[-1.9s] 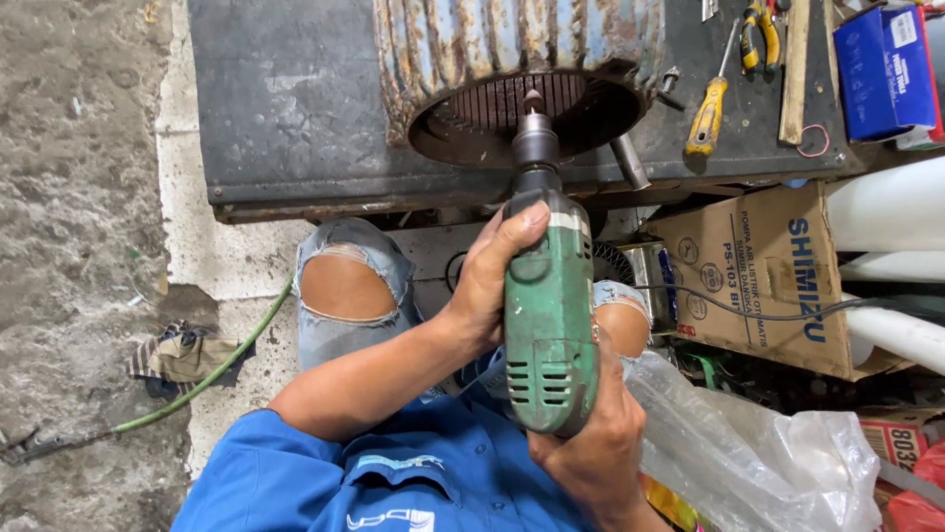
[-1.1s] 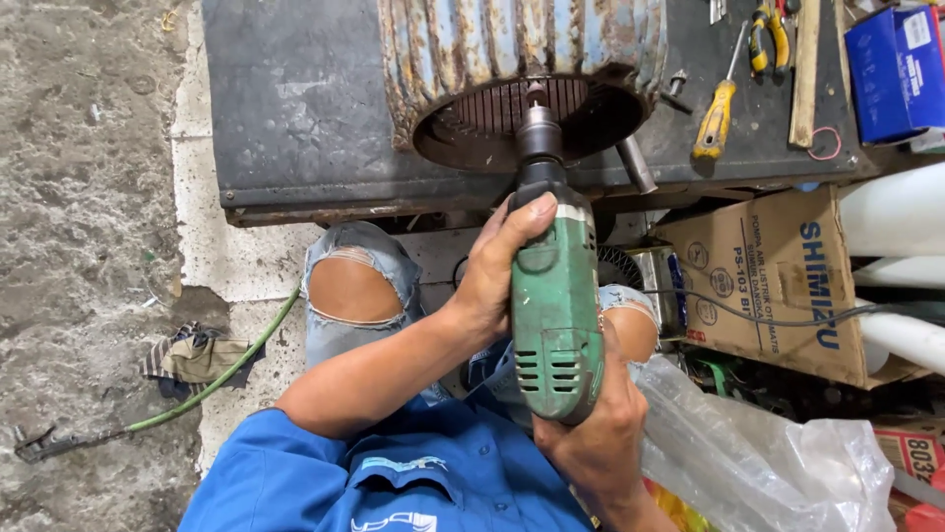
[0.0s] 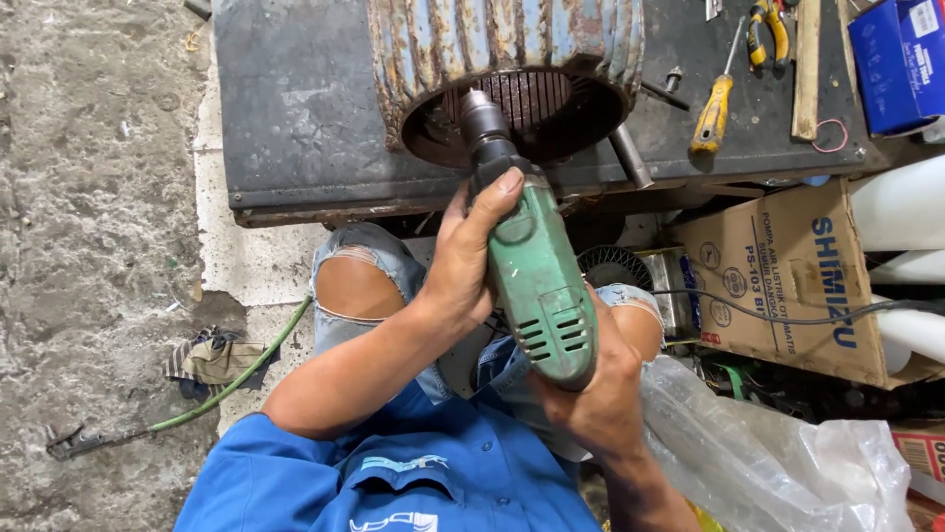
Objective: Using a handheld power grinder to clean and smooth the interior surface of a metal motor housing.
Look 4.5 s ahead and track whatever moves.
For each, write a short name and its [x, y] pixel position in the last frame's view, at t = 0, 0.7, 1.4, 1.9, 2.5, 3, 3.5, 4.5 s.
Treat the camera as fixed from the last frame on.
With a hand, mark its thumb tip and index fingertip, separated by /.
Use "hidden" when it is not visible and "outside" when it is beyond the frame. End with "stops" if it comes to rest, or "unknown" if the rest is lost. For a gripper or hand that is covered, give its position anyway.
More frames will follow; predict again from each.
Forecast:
green power drill with grinding bit: [529, 245] [527, 239] [550, 207] [530, 198] [539, 199] [526, 203] [533, 230] [541, 260]
left hand: [514, 182]/[511, 176] [509, 173]/[508, 166] [536, 139]/[537, 136] [523, 120]/[523, 131] [534, 128]/[537, 134] [519, 130]/[514, 132] [533, 155]/[524, 159] [524, 195]/[533, 190]
right hand: [533, 365]/[570, 276] [520, 359]/[569, 270] [550, 330]/[594, 240] [530, 320]/[576, 236] [531, 323]/[580, 232] [523, 313]/[564, 225] [530, 340]/[572, 254] [542, 374]/[591, 292]

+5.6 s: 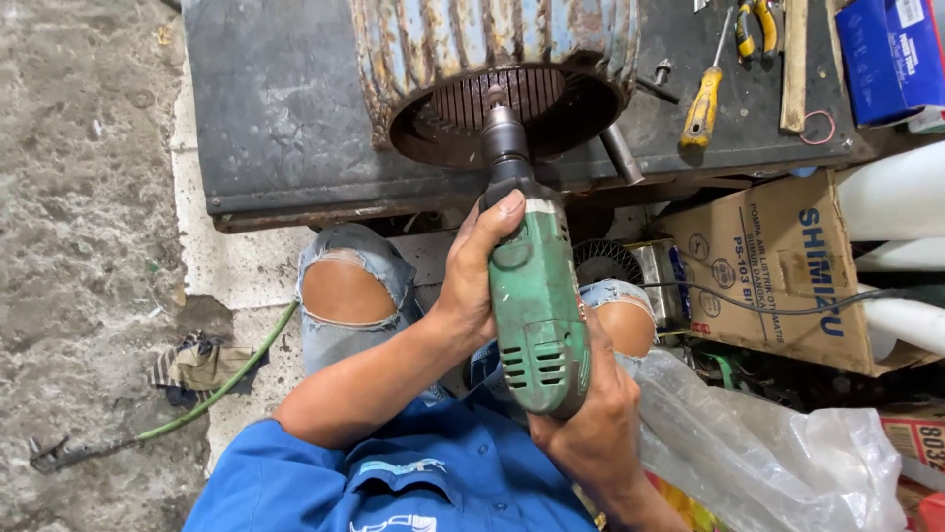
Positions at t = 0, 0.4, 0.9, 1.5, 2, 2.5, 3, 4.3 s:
green power drill with grinding bit: [533, 269] [533, 264] [527, 254] [545, 250] [512, 241] [524, 233] [529, 281] [524, 190]
left hand: [516, 201]/[528, 204] [519, 199]/[530, 203] [513, 192]/[519, 187] [535, 184]/[538, 186] [500, 179]/[492, 164] [505, 171]/[504, 164] [511, 221]/[509, 208] [521, 130]/[501, 127]
right hand: [536, 400]/[589, 305] [533, 399]/[595, 306] [526, 374]/[570, 287] [530, 366]/[590, 288] [511, 354]/[544, 277] [525, 356]/[569, 263] [523, 390]/[573, 304] [524, 311]/[556, 222]

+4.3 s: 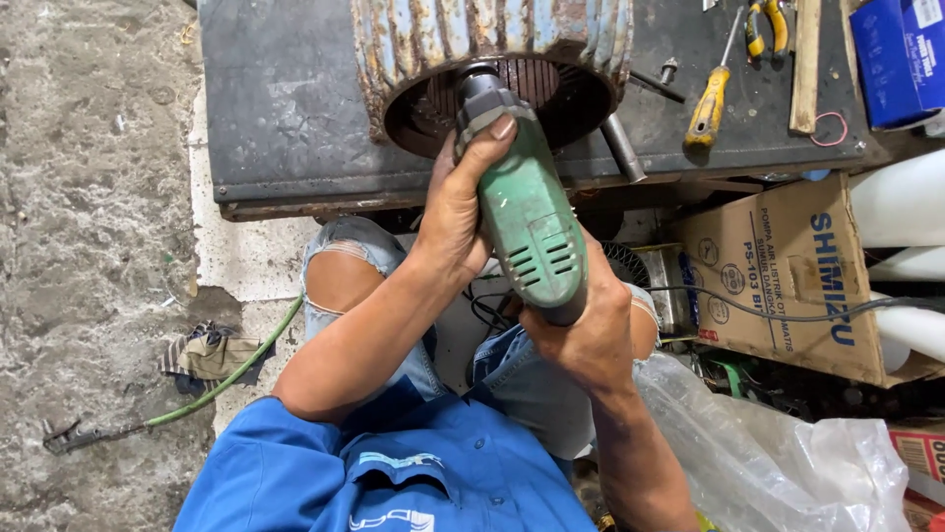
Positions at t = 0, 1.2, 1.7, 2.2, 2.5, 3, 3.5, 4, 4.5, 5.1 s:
green power drill with grinding bit: [520, 185] [525, 182] [522, 182] [521, 184] [526, 180] [525, 179] [532, 180] [526, 191] [523, 229] [461, 298]
left hand: [516, 124]/[499, 122] [519, 116]/[503, 120] [516, 118]/[498, 120] [513, 117]/[495, 120] [516, 107]/[505, 121] [512, 104]/[500, 122] [517, 111]/[500, 120] [514, 126]/[502, 129] [516, 181]/[497, 165] [460, 263]/[458, 231]
right hand: [517, 306]/[551, 217] [523, 299]/[561, 210] [519, 298]/[554, 208] [522, 301]/[558, 210] [531, 314]/[569, 225] [527, 294]/[558, 203] [533, 292]/[561, 210] [528, 300]/[555, 217] [512, 327]/[550, 275] [562, 226]/[557, 186]

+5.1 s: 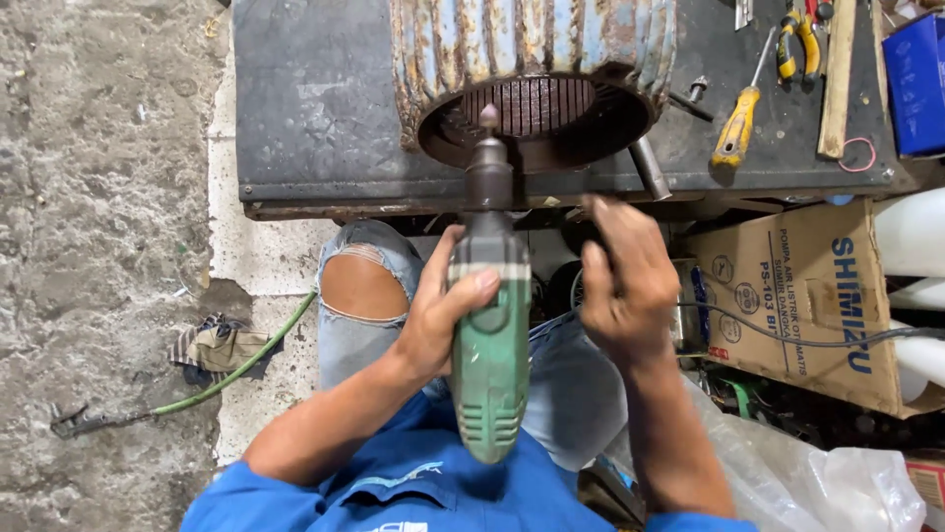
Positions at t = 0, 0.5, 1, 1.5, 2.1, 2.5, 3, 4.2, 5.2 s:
green power drill with grinding bit: [490, 313] [451, 356] [457, 357] [455, 353] [460, 350] [468, 348] [481, 344] [489, 313] [558, 244]
left hand: [493, 278]/[489, 245] [447, 345]/[461, 276] [458, 343]/[469, 281] [456, 339]/[469, 276] [463, 337]/[475, 277] [472, 334]/[483, 274] [481, 324]/[485, 273] [496, 294]/[498, 248] [545, 169]/[547, 156]
right hand: [597, 245]/[595, 205] [512, 113]/[488, 93] [500, 85]/[503, 123] [508, 112]/[492, 86] [493, 133]/[494, 87] [486, 122]/[507, 98] [514, 106]/[500, 118] [551, 282]/[552, 245] [532, 333]/[608, 295]

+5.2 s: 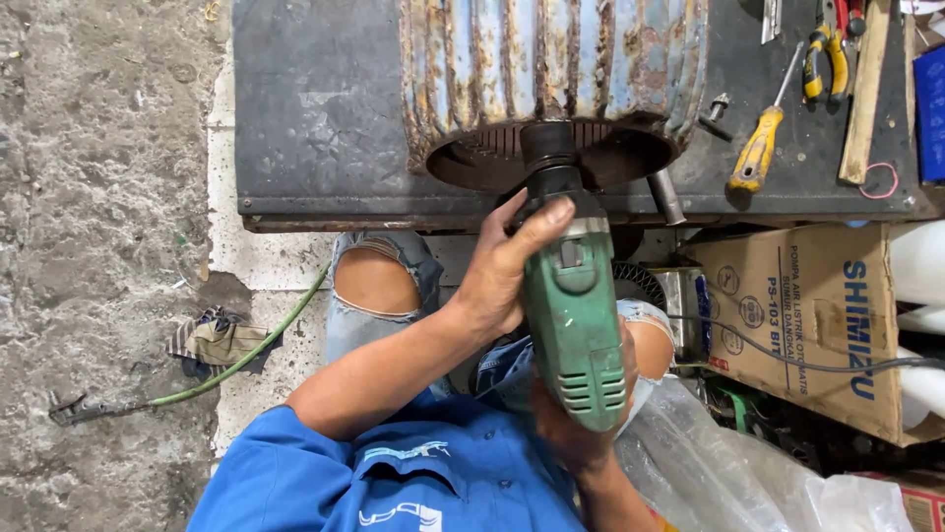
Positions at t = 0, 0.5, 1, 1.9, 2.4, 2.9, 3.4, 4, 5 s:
green power drill with grinding bit: [570, 281] [557, 269] [557, 263] [556, 260] [556, 259] [552, 255] [553, 254] [552, 251] [548, 246]
left hand: [563, 212]/[563, 187] [548, 201]/[552, 193] [538, 195]/[544, 189] [539, 191]/[548, 188] [536, 191]/[547, 184] [533, 189]/[542, 182] [536, 187]/[544, 183] [535, 183]/[546, 179] [527, 177]/[545, 169]
right hand: [538, 365]/[619, 334] [532, 363]/[614, 319] [544, 365]/[618, 313] [545, 364]/[618, 307] [546, 361]/[617, 306] [542, 360]/[614, 301] [542, 361]/[613, 302] [541, 355]/[612, 298] [538, 358]/[611, 293]

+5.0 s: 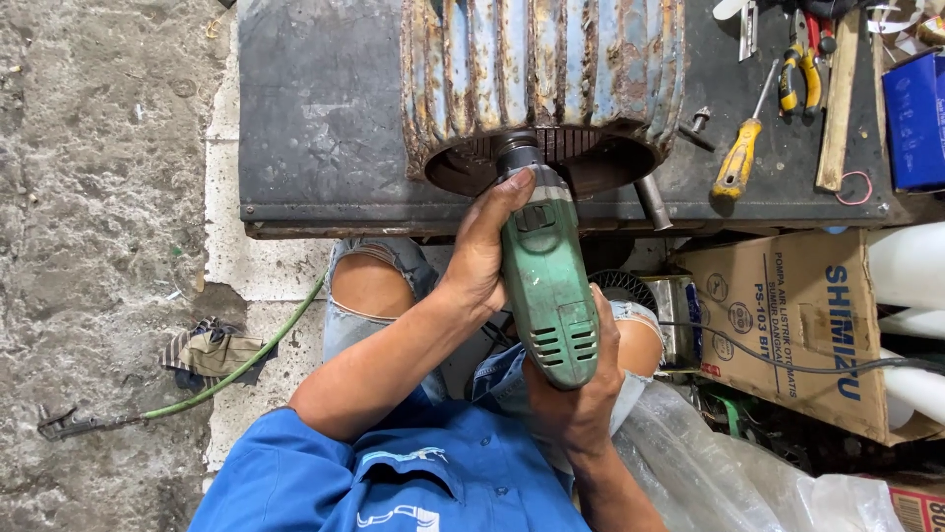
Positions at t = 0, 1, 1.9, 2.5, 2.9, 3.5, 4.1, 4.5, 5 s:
left hand: [522, 181]/[539, 174] [524, 181]/[538, 182] [520, 177]/[536, 166] [518, 173]/[532, 161] [531, 157]/[541, 175] [539, 170]/[549, 187] [525, 186]/[540, 181] [530, 190]/[545, 189] [528, 200]/[540, 203]
right hand: [535, 356]/[604, 291] [534, 353]/[602, 291] [532, 344]/[602, 287] [532, 341]/[605, 283] [538, 330]/[604, 271] [541, 343]/[608, 282] [538, 355]/[605, 294] [539, 362]/[608, 299] [537, 365]/[605, 309]

